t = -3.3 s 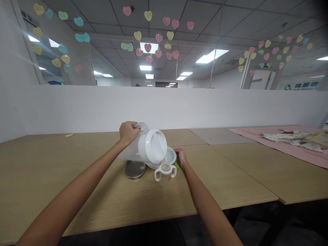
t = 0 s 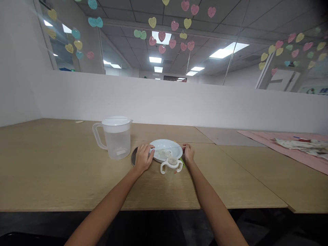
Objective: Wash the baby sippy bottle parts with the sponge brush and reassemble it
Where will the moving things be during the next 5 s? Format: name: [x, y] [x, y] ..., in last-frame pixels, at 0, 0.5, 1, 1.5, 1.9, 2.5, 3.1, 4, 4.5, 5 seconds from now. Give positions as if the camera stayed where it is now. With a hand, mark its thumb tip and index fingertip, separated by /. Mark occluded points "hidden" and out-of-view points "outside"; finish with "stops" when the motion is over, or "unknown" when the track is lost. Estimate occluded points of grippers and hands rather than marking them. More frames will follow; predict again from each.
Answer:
yellow sponge brush with green handle: [184, 161] [182, 153] [180, 146] [187, 142] [186, 137] [173, 136] [169, 140] [165, 142] [165, 141] [166, 144]
flexible straw with disc and white weight: hidden hidden hidden [154, 146] [149, 142] [154, 142] [151, 141] [147, 140] stops
left hand: [153, 151]/[155, 149] [157, 154]/[158, 155] [160, 154]/[161, 157] [158, 151]/[157, 146] [152, 142]/[151, 141] [154, 143]/[154, 143] [156, 147]/[153, 143] [147, 140]/[148, 140] [147, 139]/[147, 139] [147, 140]/[146, 141]
right hand: [186, 145]/[182, 146] [179, 154]/[179, 155] [181, 153]/[181, 153] [188, 147]/[187, 147] [187, 145]/[187, 140] [180, 145]/[177, 138] [179, 146]/[173, 141] [176, 145]/[172, 142] stops

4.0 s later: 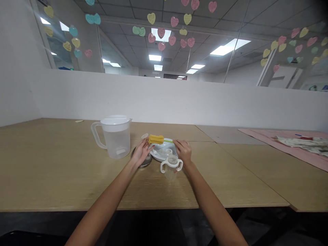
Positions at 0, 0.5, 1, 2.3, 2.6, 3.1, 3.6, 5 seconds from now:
yellow sponge brush with green handle: [165, 141] [164, 140] [165, 144] [170, 144] [174, 142] [176, 144] [173, 146] [170, 143]
flexible straw with disc and white weight: [147, 139] [147, 140] [146, 141] [139, 140] [144, 146] [142, 149] [135, 156] [135, 156]
clear plastic bottle cap: [161, 152] [161, 152] [161, 152] [161, 152] [161, 152] [161, 152] hidden [149, 145]
left hand: [146, 139]/[148, 139] [146, 139]/[147, 138] [147, 140]/[145, 141] [138, 138]/[140, 138] [144, 146]/[144, 146] [147, 147]/[147, 146] [163, 157]/[164, 155] [153, 149]/[147, 136]
right hand: [176, 145]/[172, 141] [176, 144]/[171, 142] [178, 145]/[172, 143] [181, 145]/[177, 144] [184, 145]/[180, 143] [185, 146]/[182, 145] [182, 147]/[178, 145] [184, 145]/[179, 143]

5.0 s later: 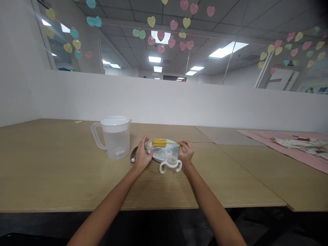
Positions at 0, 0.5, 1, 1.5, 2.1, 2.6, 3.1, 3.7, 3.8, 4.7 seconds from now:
clear plastic bottle cap: [149, 146] [154, 148] [153, 145] [152, 144] [157, 145] [157, 145] [156, 146] [158, 147] [158, 147] [156, 149]
left hand: [152, 150]/[146, 136] [156, 152]/[154, 142] [153, 147]/[150, 141] [149, 142]/[149, 140] [158, 149]/[154, 140] stops
right hand: [183, 146]/[178, 144] [181, 147]/[177, 144] [181, 144]/[181, 140] [181, 140]/[181, 138] [181, 137]/[176, 143] [180, 138]/[177, 142] [179, 137]/[176, 143] [181, 137]/[179, 144] stops

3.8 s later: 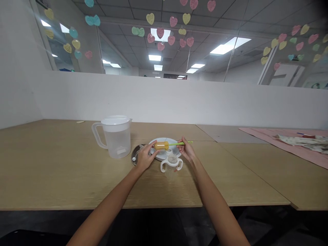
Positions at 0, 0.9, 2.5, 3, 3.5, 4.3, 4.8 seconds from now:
yellow sponge brush with green handle: [172, 145] [172, 146] [180, 143] [173, 147] [174, 148] stops
clear plastic bottle cap: [159, 146] [157, 147] [144, 149] [144, 148] stops
clear silicone bottle nipple: [169, 151] [169, 151] [169, 151] hidden hidden [161, 155] [161, 155]
left hand: [158, 151]/[156, 142] [157, 149]/[155, 141] [146, 150]/[146, 146] [157, 153]/[159, 154] [158, 154]/[160, 152] [162, 156]/[163, 159] [162, 156]/[162, 154]
right hand: [182, 135]/[179, 142] [183, 135]/[179, 143] [192, 137]/[186, 143] [177, 139]/[176, 146] [184, 136]/[179, 145] stops

